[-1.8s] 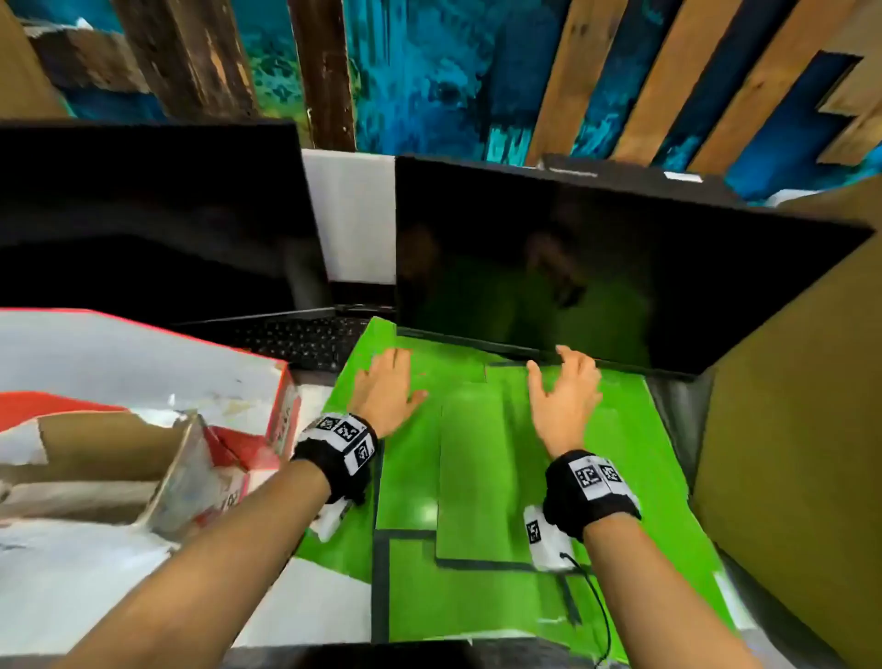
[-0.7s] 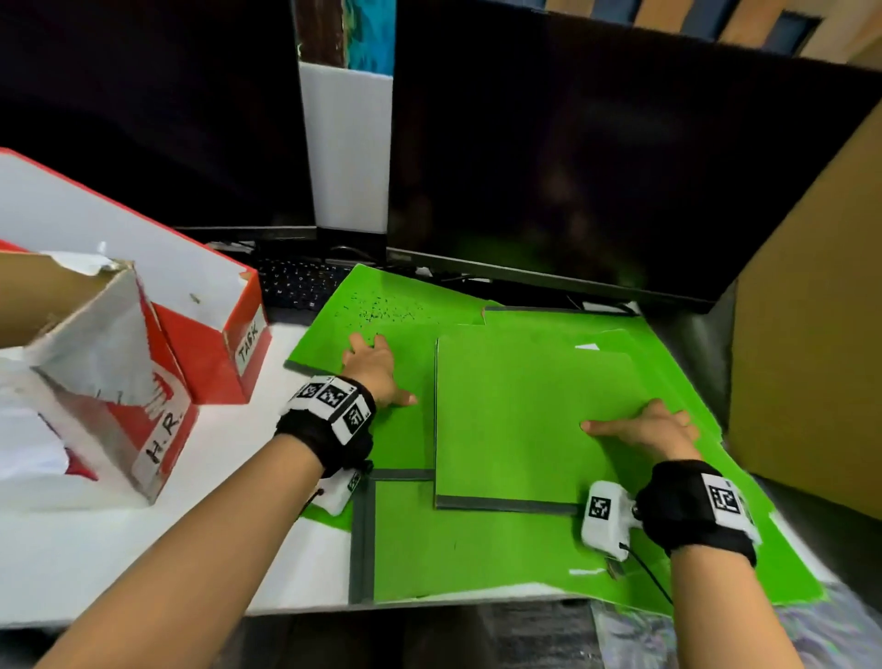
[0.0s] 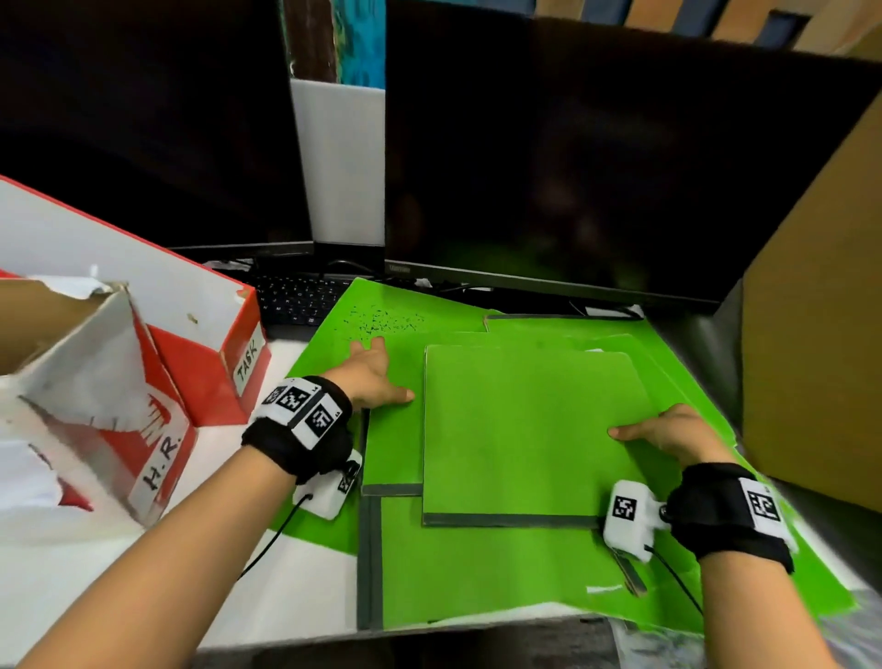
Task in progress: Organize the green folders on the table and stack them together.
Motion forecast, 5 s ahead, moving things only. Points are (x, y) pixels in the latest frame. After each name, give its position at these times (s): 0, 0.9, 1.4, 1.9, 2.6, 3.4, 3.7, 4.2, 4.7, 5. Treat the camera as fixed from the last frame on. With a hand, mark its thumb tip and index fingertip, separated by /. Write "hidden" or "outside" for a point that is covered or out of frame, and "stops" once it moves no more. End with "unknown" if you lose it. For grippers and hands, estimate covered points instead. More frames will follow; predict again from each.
green folder with grey spine: (531, 433) (509, 427) (497, 383) (495, 393) (799, 197) hidden hidden hidden hidden hidden
green folder labelled TASK: (397, 421) (481, 447) (533, 464) (559, 469) (548, 244) (460, 455) (466, 454) (476, 451) (456, 429) (431, 425)
green folder with scuffed corner: (482, 572) (482, 572) (482, 572) (482, 572) (482, 572) (482, 572) (482, 572) (509, 590) (487, 565) (454, 565)
green folder labelled TASK: hidden hidden hidden hidden hidden (621, 430) (619, 434) (605, 425) (643, 412) (678, 391)
left hand: (411, 399)/(378, 335) (492, 529)/(516, 444) (463, 426)/(477, 428) (511, 497)/(515, 411) (447, 201)/(450, 169) (378, 440)/(344, 379) (384, 445)/(352, 384) (397, 442)/(365, 399) (367, 428)/(347, 393) (341, 424)/(333, 392)
right hand: (611, 441)/(664, 428) (603, 424)/(614, 418) (605, 397)/(611, 408) (603, 429)/(611, 410) (623, 338)/(649, 314) (667, 435)/(717, 420) (647, 451)/(711, 436) (632, 423)/(669, 434) (730, 416)/(735, 399) (785, 410)/(782, 381)

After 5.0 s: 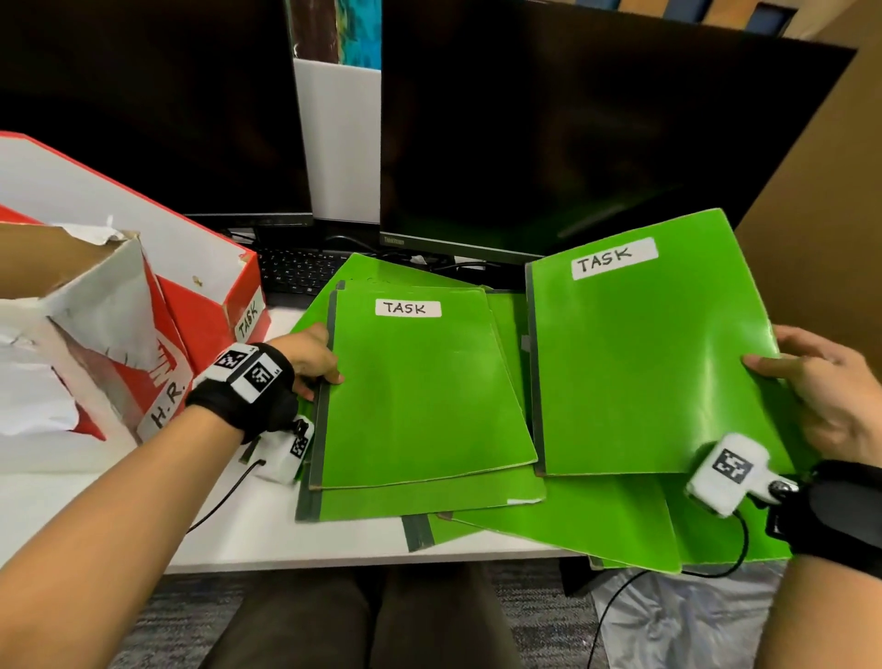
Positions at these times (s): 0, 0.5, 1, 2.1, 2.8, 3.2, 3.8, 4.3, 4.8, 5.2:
green folder labelled TASK: (420, 386) (380, 400) hidden hidden hidden hidden hidden hidden hidden hidden
green folder with scuffed corner: (434, 497) (403, 513) (443, 513) hidden hidden hidden hidden hidden hidden hidden
green folder labelled TASK: (648, 352) (518, 386) (444, 405) hidden hidden hidden hidden hidden hidden hidden
green folder labelled TASK: (606, 513) (606, 513) (584, 425) (543, 190) (450, 385) (452, 395) (452, 396) (441, 403) (442, 409) (436, 470)
pair of green TASK folders: hidden hidden (624, 364) (624, 364) (624, 364) (600, 351) (624, 342) (666, 354) (716, 149) (433, 370)
left hand: (336, 383)/(329, 354) (367, 334)/(332, 338) (373, 384)/(345, 343) (409, 188)/(386, 123) (374, 354)/(362, 345) (367, 384)/(358, 369) (366, 383)/(354, 367) (354, 387)/(347, 376) (363, 340)/(354, 380) (358, 327)/(341, 368)
right hand: (742, 366)/(739, 339) (603, 388)/(598, 374) (604, 402)/(634, 410) (652, 251)/(703, 217) (581, 352)/(603, 345) (651, 383)/(699, 403) (654, 372)/(672, 369) (732, 344)/(773, 344) (812, 202)/(848, 223) (550, 381)/(525, 374)

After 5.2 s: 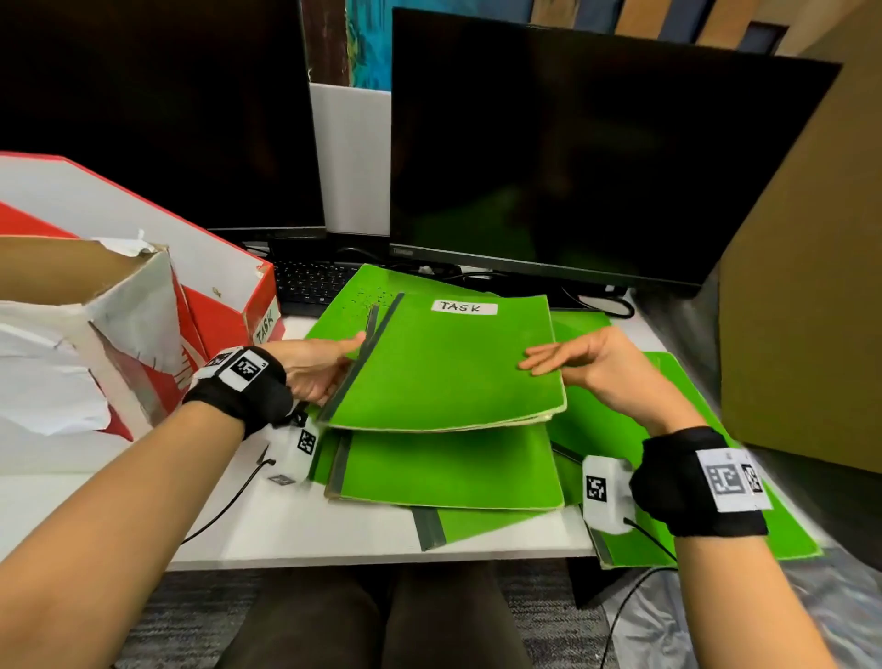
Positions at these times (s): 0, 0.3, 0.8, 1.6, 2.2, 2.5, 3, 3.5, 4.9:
green folder labelled TASK: (448, 466) (416, 491) (451, 451) hidden hidden hidden hidden hidden hidden
pair of green TASK folders: (448, 361) (449, 390) (508, 300) (480, 328) (461, 390) (437, 383) (432, 426) hidden (439, 409)
green folder labelled H.R.: (599, 421) (599, 421) (606, 411) (613, 401) (619, 385) (663, 328) (446, 341) (444, 381) (497, 167)
left hand: (370, 333)/(353, 374) (379, 390)/(366, 386) (425, 329)/(403, 276) (417, 318)/(390, 304) (384, 384)/(369, 388) (361, 379)/(355, 381) (346, 312)/(379, 372) (385, 336)/(343, 345) (406, 108)/(396, 111)
right hand: (556, 383)/(532, 376) (546, 389)/(558, 376) (566, 335)/(582, 319) (624, 378)/(654, 380) (653, 368)/(671, 363) (751, 281)/(777, 280) (490, 375)/(470, 367) (453, 396)/(461, 373) (571, 292)/(619, 294)

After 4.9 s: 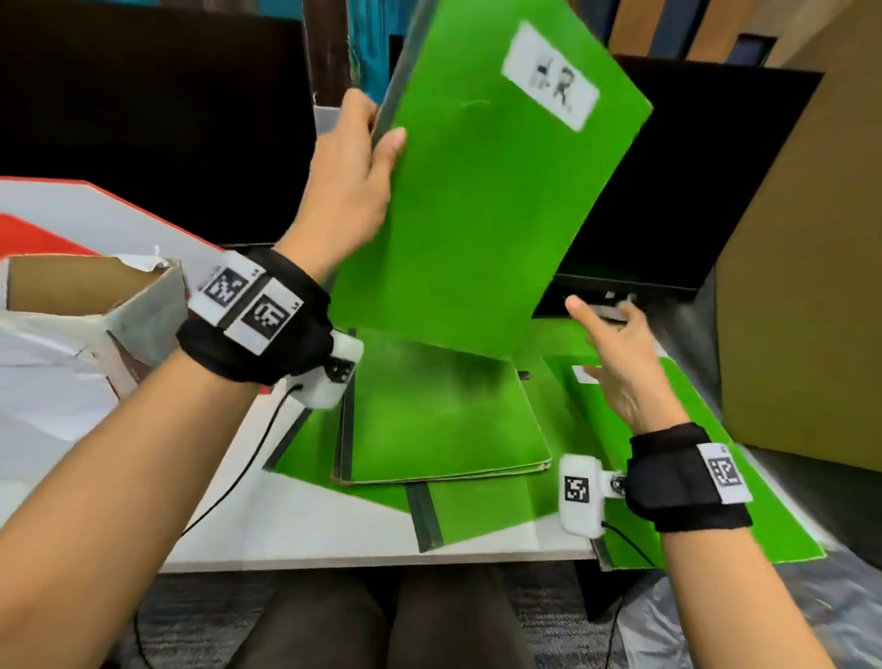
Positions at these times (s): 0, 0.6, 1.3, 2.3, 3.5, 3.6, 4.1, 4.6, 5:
green folder labelled H.R.: (475, 179) (440, 397) (462, 396) (472, 394) (543, 433) (543, 433) (543, 433) hidden hidden
speckled green folder labelled H.R.: (410, 287) (410, 287) (406, 294) (379, 296) (379, 351) (412, 374) (471, 392) (485, 407) (482, 395)
green folder with grey spine: (314, 448) (314, 448) (314, 448) (314, 448) (314, 448) (314, 448) (314, 448) (314, 448) (367, 428)
left hand: (398, 128)/(389, 130) (372, 383)/(332, 358) (378, 356)/(350, 355) (358, 349)/(330, 342) (469, 446)/(489, 440) (473, 490)/(487, 485) (547, 528)/(566, 479) (438, 370)/(398, 335) (401, 365)/(342, 344)
right hand: (563, 297)/(613, 299) (518, 400)/(550, 391) (535, 414)/(572, 398) (559, 416)/(589, 403) (649, 354)/(642, 348) (639, 353)/(631, 351) (550, 406)/(578, 384) (550, 401)/(591, 398) (538, 396)/(581, 391)

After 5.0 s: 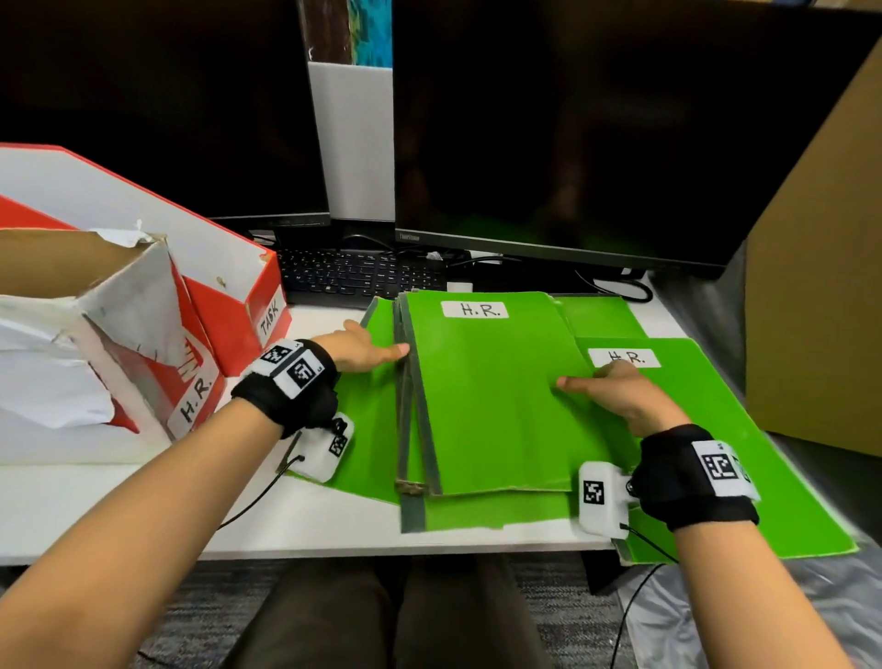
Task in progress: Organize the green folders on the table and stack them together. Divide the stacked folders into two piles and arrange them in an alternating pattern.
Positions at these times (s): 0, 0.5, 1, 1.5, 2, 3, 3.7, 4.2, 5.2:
speckled green folder labelled H.R.: (499, 392) (431, 382) (435, 383) (432, 384) (432, 297) (435, 295) hidden hidden hidden
green folder labelled H.R.: (703, 421) (661, 438) (640, 443) (698, 211) (441, 421) (443, 416) (445, 425) (445, 425) (492, 558)
green folder labelled H.R.: (599, 317) (599, 317) (599, 317) (599, 317) (599, 317) (645, 340) (457, 302) (439, 378) (485, 384)
green folder with grey spine: (369, 428) (469, 522) (471, 523) (470, 526) (486, 526) (483, 523) (480, 526) (480, 526) (555, 580)
green folder with grey spine: (489, 510) (428, 500) (431, 502) (429, 503) (318, 495) (315, 492) (315, 493) (315, 493) (375, 535)
left hand: (406, 347)/(344, 324) (379, 374)/(348, 357) (382, 373)/(346, 352) (384, 361)/(351, 367) (389, 368)/(338, 366) (385, 369)/(340, 359) (310, 245)/(330, 297) (359, 320)/(337, 330) (429, 350)/(396, 325)
right hand: (551, 380)/(596, 374) (654, 389)/(697, 385) (679, 408)/(731, 409) (791, 251)/(824, 257) (522, 393)/(536, 368) (734, 340)/(757, 337) (568, 335)/(572, 322) (521, 358)/(524, 344) (525, 370)/(559, 368)

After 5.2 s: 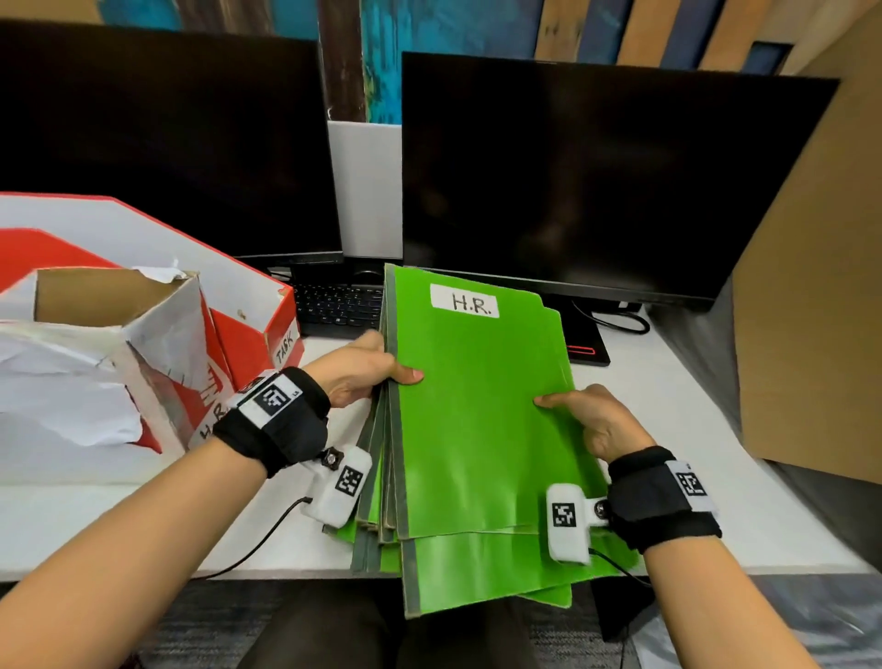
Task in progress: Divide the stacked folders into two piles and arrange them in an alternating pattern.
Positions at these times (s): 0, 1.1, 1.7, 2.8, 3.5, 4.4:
green folder labelled H.R.: (482, 407) (528, 311) (527, 306) (591, 391) (651, 453) (655, 436)
left hand: (432, 377)/(401, 354) (428, 157)/(453, 154) (429, 167)/(414, 198) (530, 392)/(472, 324) (591, 445)/(550, 377) (605, 419)/(582, 365)
right hand: (524, 397)/(557, 396) (602, 292)/(651, 242) (578, 321)/(611, 293) (653, 371)/(674, 355) (678, 427)/(713, 441) (703, 425)/(723, 435)

